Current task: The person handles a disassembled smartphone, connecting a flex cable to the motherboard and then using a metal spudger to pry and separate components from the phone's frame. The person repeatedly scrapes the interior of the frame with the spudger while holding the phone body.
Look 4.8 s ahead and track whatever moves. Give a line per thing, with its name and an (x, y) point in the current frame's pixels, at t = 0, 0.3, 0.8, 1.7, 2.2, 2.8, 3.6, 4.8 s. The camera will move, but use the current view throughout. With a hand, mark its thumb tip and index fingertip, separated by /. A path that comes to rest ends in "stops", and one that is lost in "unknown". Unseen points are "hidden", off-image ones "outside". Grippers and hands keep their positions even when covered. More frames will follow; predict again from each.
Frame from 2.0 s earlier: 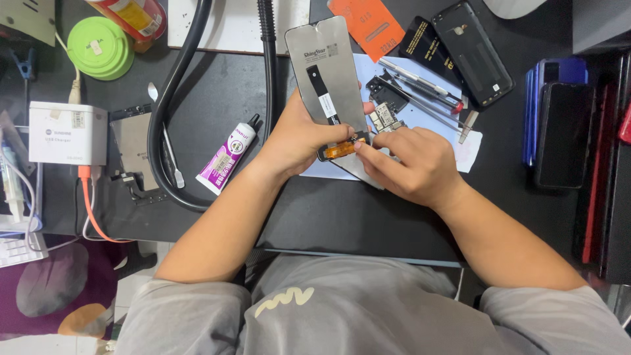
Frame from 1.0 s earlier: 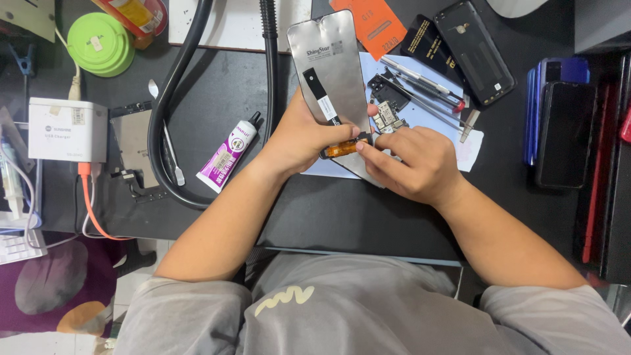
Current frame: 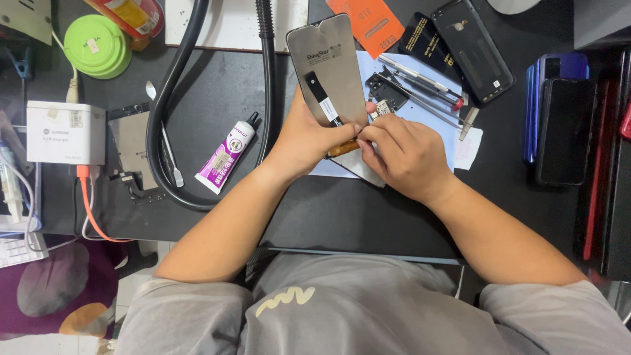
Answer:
phone display panel with orange flex cable: (328, 83) (333, 85) (335, 84) (337, 89) (338, 87) (333, 80) (331, 80) (350, 102)
left hand: (356, 124)/(348, 78) (357, 130)/(351, 84) (349, 125)/(350, 71) (352, 121)/(352, 74) (363, 138)/(359, 76) (356, 129)/(356, 68) (355, 131)/(356, 67) (347, 81)/(366, 62)
right hand: (362, 142)/(367, 134) (363, 145)/(371, 137) (365, 142)/(373, 137) (364, 148)/(373, 143) (365, 145)/(375, 140) (383, 130)/(389, 126) (401, 117)/(409, 111) (374, 156)/(380, 151)

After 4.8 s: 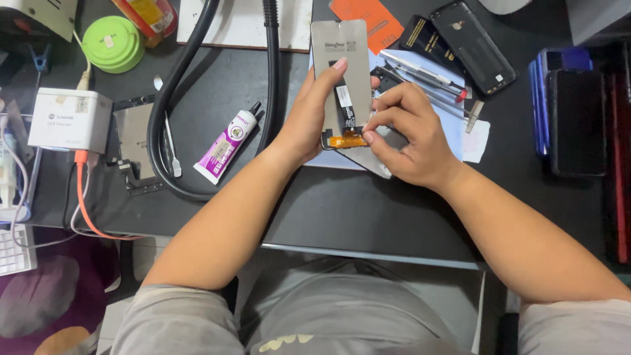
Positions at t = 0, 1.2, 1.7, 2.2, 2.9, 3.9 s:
phone display panel with orange flex cable: (342, 85) (338, 81) (339, 81) (337, 73) (339, 67) (342, 70)
left hand: (338, 62)/(356, 57) (347, 61)/(354, 57) (358, 70)/(360, 62) (353, 69)/(361, 61) (350, 77)/(347, 57) (375, 116)/(361, 73)
right hand: (367, 136)/(372, 129) (364, 128)/(365, 127) (366, 127)/(368, 125) (370, 126)/(383, 95) (376, 115)/(388, 89) (381, 117)/(397, 90)

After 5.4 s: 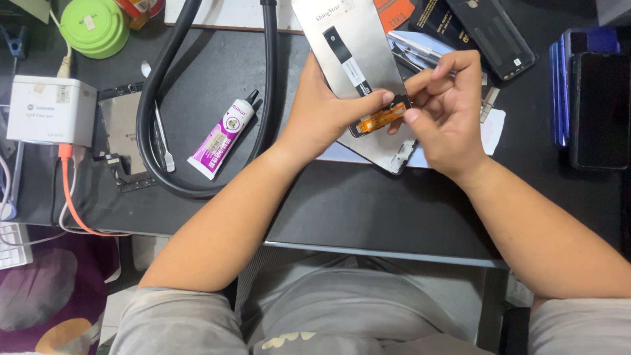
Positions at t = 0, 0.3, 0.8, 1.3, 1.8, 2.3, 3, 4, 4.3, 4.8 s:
phone display panel with orange flex cable: (353, 53) (354, 54) (353, 56) (353, 56) (352, 56) (351, 54) (347, 58) (343, 79) (344, 81) (351, 88)
left hand: (384, 98)/(365, 50) (383, 101)/(362, 48) (385, 98)/(365, 48) (389, 104)/(370, 52) (384, 99)/(371, 52) (385, 98)/(370, 50) (368, 73)/(352, 41) (308, 27)/(386, 34) (298, 25)/(387, 31) (311, 26)/(395, 33)
right hand: (407, 111)/(437, 82) (409, 105)/(436, 79) (395, 108)/(430, 82) (391, 107)/(431, 85) (394, 109)/(432, 84) (394, 109)/(432, 87) (393, 120)/(409, 90) (361, 157)/(377, 114) (365, 160)/(378, 113) (365, 168)/(375, 113)

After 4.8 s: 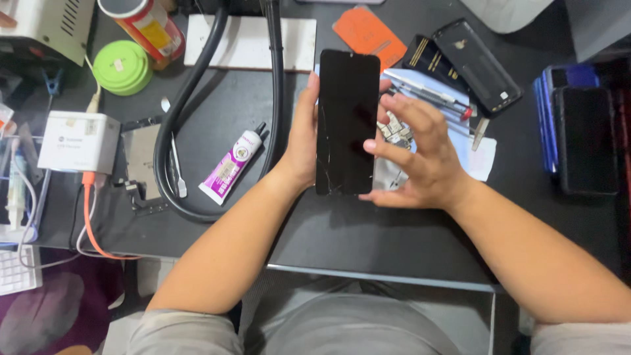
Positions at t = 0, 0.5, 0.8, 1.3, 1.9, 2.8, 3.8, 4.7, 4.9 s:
phone display panel with orange flex cable: (347, 122) (350, 118) (352, 113) (369, 110) (390, 108) (387, 109) (387, 113) (386, 112) (381, 111)
left hand: (312, 71)/(385, 76) (317, 78)/(367, 74) (328, 90)/(342, 65) (339, 95)/(333, 60) (342, 88)/(356, 83) (336, 95)/(352, 81) (361, 121)/(377, 112) (364, 122)/(372, 105) (347, 98)/(357, 96)
right hand: (361, 194)/(369, 144) (358, 202)/(368, 145) (366, 174)/(379, 136) (407, 141)/(408, 127) (439, 119)/(436, 111) (436, 118)/(434, 110) (443, 110)/(434, 104) (440, 112)/(429, 105) (435, 117)/(422, 106)

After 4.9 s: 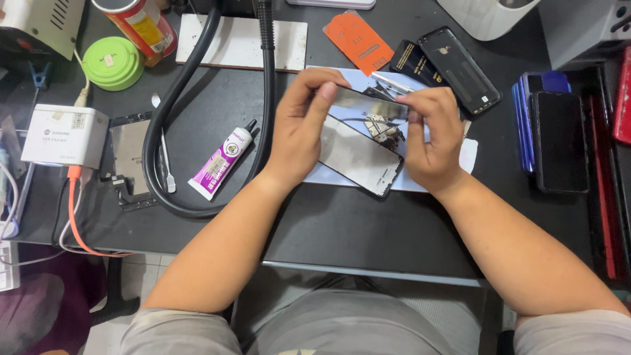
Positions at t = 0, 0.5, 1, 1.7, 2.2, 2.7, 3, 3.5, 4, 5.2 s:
phone display panel with orange flex cable: (365, 104) (354, 111) (361, 106) (350, 131) (355, 148) (360, 151) (374, 147) (376, 147) (376, 149) (368, 129)
left hand: (332, 89)/(342, 88) (297, 71)/(312, 73) (297, 73)/(315, 68) (264, 72)/(334, 69) (283, 74)/(364, 79) (298, 80)/(377, 94) (315, 94)/(344, 98) (341, 96)/(357, 104) (343, 94)/(363, 104) (323, 84)/(342, 90)
right hand: (416, 111)/(403, 100) (383, 143)/(395, 109) (384, 134)/(391, 116) (382, 147)/(380, 139) (374, 180)/(388, 163) (374, 172)/(386, 160) (381, 163)/(407, 157) (365, 174)/(402, 148) (364, 178)/(405, 152) (368, 167)/(417, 134)

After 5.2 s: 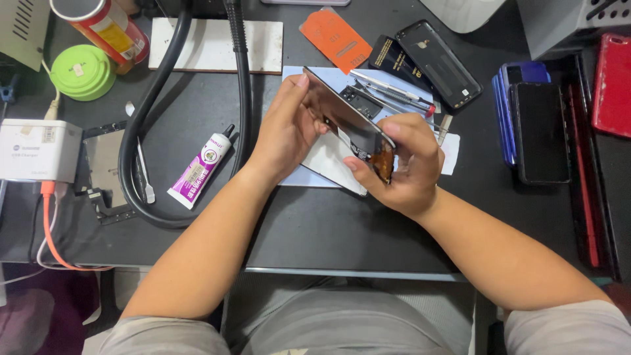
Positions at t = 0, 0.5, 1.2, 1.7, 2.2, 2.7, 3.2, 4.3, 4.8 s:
phone display panel with orange flex cable: (347, 122) (364, 95) (335, 84) (341, 110) (349, 113) (344, 120) (348, 128) (365, 140) (372, 135)
left hand: (298, 78)/(319, 83) (291, 74)/(301, 63) (304, 78)/(282, 21) (320, 87)/(327, 56) (323, 87)/(330, 61) (324, 91)/(330, 60) (336, 113)/(324, 49) (351, 143)/(317, 104) (330, 120)/(316, 98)
right hand: (349, 161)/(394, 125) (362, 139)/(425, 90) (367, 134)/(394, 112) (359, 161)/(381, 149) (360, 159)/(382, 149) (354, 165)/(376, 157) (367, 165)/(382, 160) (385, 134)/(400, 134) (387, 134)/(400, 130)

